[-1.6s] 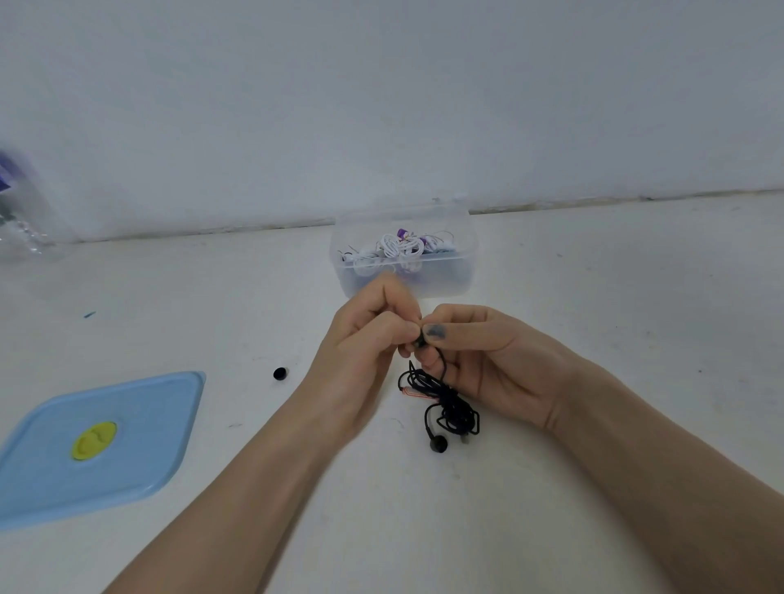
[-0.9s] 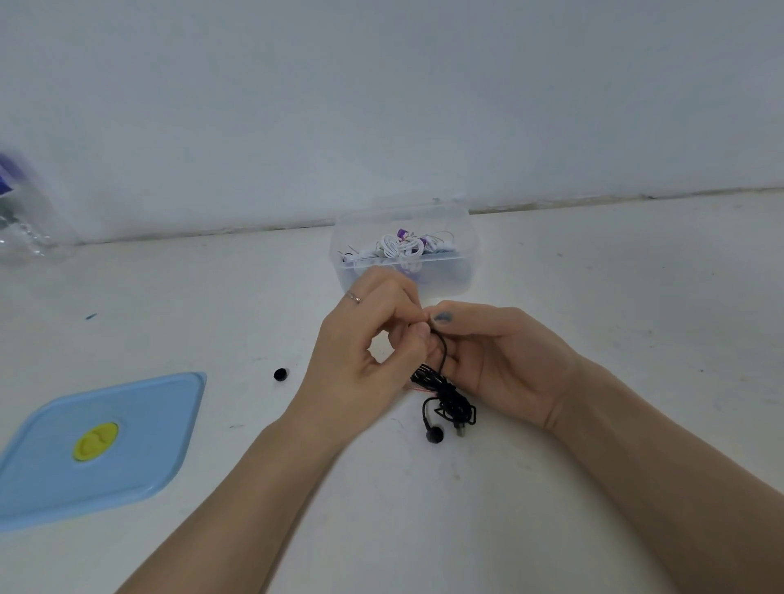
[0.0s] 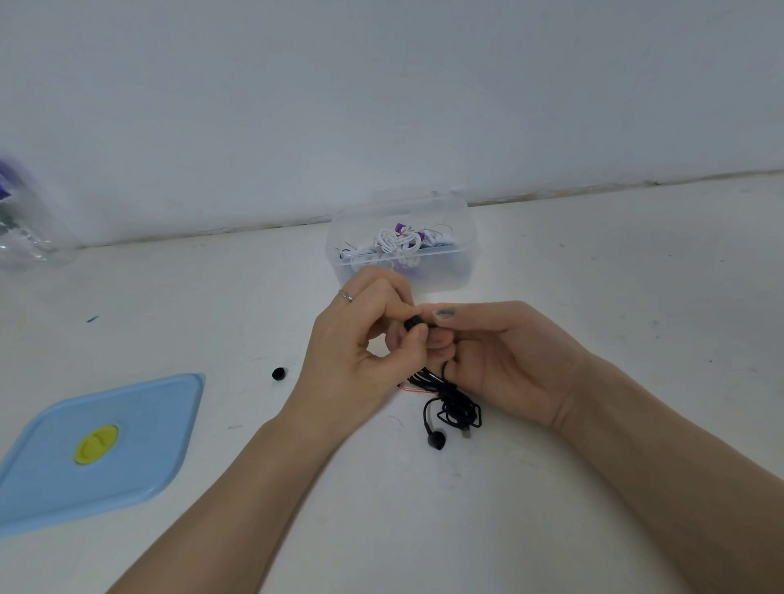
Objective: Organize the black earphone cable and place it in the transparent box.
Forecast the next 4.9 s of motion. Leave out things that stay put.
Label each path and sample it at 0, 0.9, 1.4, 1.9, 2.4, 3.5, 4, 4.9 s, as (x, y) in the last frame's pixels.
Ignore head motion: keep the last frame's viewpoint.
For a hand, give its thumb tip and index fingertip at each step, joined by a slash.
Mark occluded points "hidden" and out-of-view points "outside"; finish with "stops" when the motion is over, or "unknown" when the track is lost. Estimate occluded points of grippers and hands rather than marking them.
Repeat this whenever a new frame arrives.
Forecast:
black wired earphones: (447, 394) (448, 388) (447, 364) (448, 342) (414, 354) (413, 344) (420, 345) (416, 354)
left hand: (417, 327)/(402, 331) (413, 318)/(424, 311) (397, 321)/(402, 295) (434, 370)/(436, 370) (388, 302)/(392, 316) (382, 324)/(390, 333) (362, 310)/(368, 315) (285, 364)/(295, 361)
right hand: (430, 326)/(397, 324) (431, 325)/(393, 315) (438, 322)/(421, 292) (449, 304)/(440, 282) (408, 331)/(391, 317) (429, 336)/(397, 316) (399, 316)/(402, 316) (402, 325)/(392, 316)

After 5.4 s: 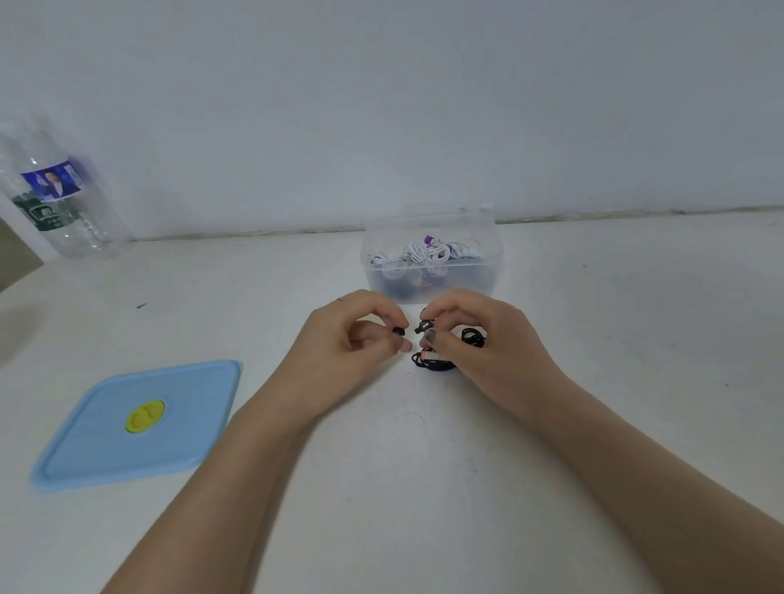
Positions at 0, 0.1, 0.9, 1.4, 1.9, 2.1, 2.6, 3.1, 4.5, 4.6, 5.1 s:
small black ear tip: (399, 331) (406, 325) (417, 326) (421, 328) (421, 329) (423, 328) (424, 328) (421, 332) (434, 318) stops
left hand: (386, 342)/(398, 333) (393, 337)/(404, 327) (415, 341)/(420, 325) (417, 340)/(419, 328) (421, 339)/(416, 333) (426, 338)/(418, 325) (421, 334)/(415, 326) (424, 342)/(416, 324) (433, 330)/(419, 325) (429, 328)/(419, 322) (431, 319)/(427, 317)
right hand: (433, 331)/(426, 323) (436, 329)/(426, 322) (435, 329)/(432, 323) (437, 328)/(431, 322) (439, 331)/(430, 327) (436, 331)/(427, 326) (435, 331)/(426, 328) (434, 337)/(424, 333) (444, 318)/(451, 323) stops

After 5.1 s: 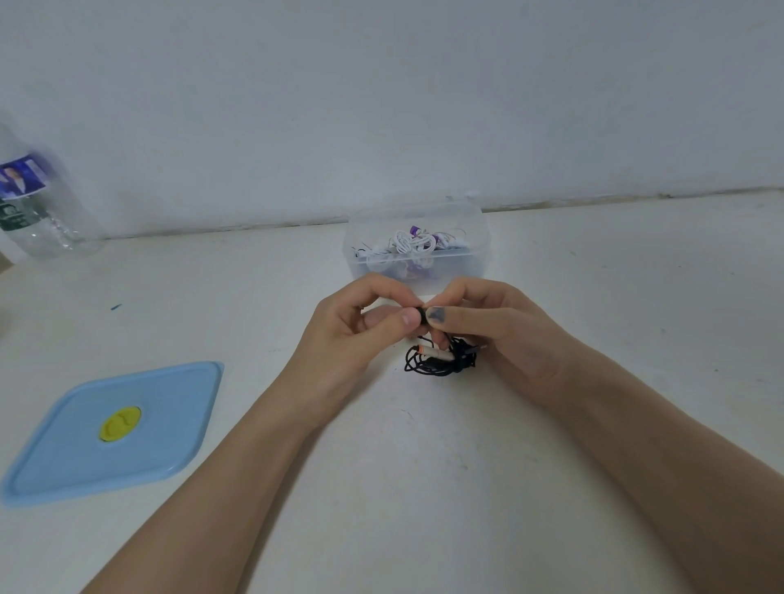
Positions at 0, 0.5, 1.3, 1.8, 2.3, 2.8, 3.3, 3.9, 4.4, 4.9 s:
black wired earphones: (442, 355) (438, 361) (444, 358) (447, 358) (449, 363) (437, 351) (396, 368) (399, 346) (420, 190) (410, 225)
left hand: (417, 314)/(413, 312) (417, 321)/(409, 326) (425, 316)/(421, 308) (426, 320)/(427, 313) (435, 324)/(435, 308) (404, 306)/(416, 300) (394, 306)/(403, 302) (381, 297)/(385, 306) (388, 196)/(388, 201) (432, 244)/(403, 227)
right hand: (430, 316)/(436, 323) (430, 323)/(431, 328) (438, 316)/(429, 319) (452, 315)/(433, 324) (453, 316)/(412, 322) (443, 325)/(406, 296) (410, 369)/(400, 319) (406, 361)/(407, 352) (444, 197)/(436, 192) (457, 219)/(422, 237)

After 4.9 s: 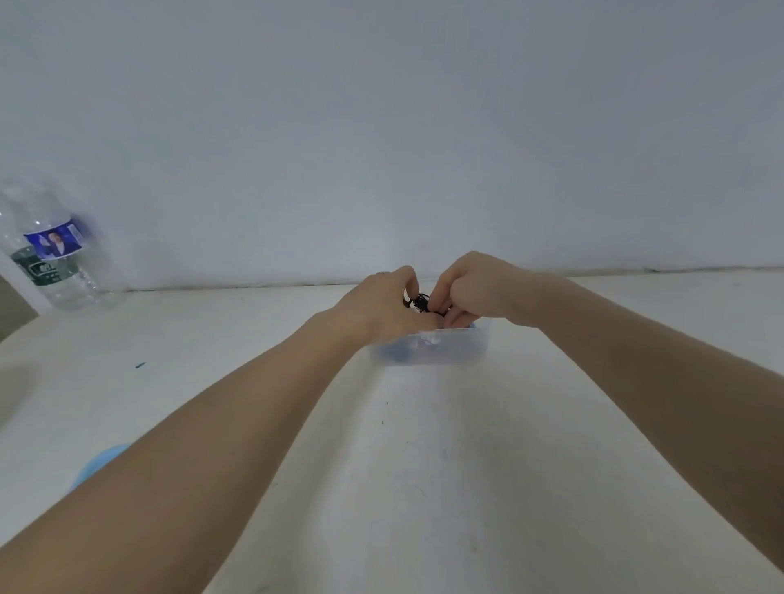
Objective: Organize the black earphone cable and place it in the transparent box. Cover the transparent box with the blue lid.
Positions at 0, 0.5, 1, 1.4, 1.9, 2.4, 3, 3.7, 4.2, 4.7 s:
blue lid with yellow valve: (100, 463) (100, 463) (100, 463) (100, 463) (100, 463) (114, 508) (131, 563) (193, 555) (357, 297) (425, 304)
left hand: (441, 321)/(414, 301) (417, 324)/(406, 317) (251, 364)/(214, 341) (360, 312)/(333, 284) (398, 313)/(368, 291) (373, 311)/(343, 295) (271, 445)/(211, 403) (261, 441)/(206, 451) (330, 285)/(299, 294) (381, 295)/(363, 294)
right hand: (464, 302)/(432, 316) (455, 313)/(439, 324) (322, 366)/(308, 364) (443, 259)/(447, 234) (483, 264)/(473, 283) (448, 280)/(449, 301) (325, 425)/(328, 413) (326, 439)/(329, 441) (444, 243)/(453, 256) (478, 297)/(481, 294)

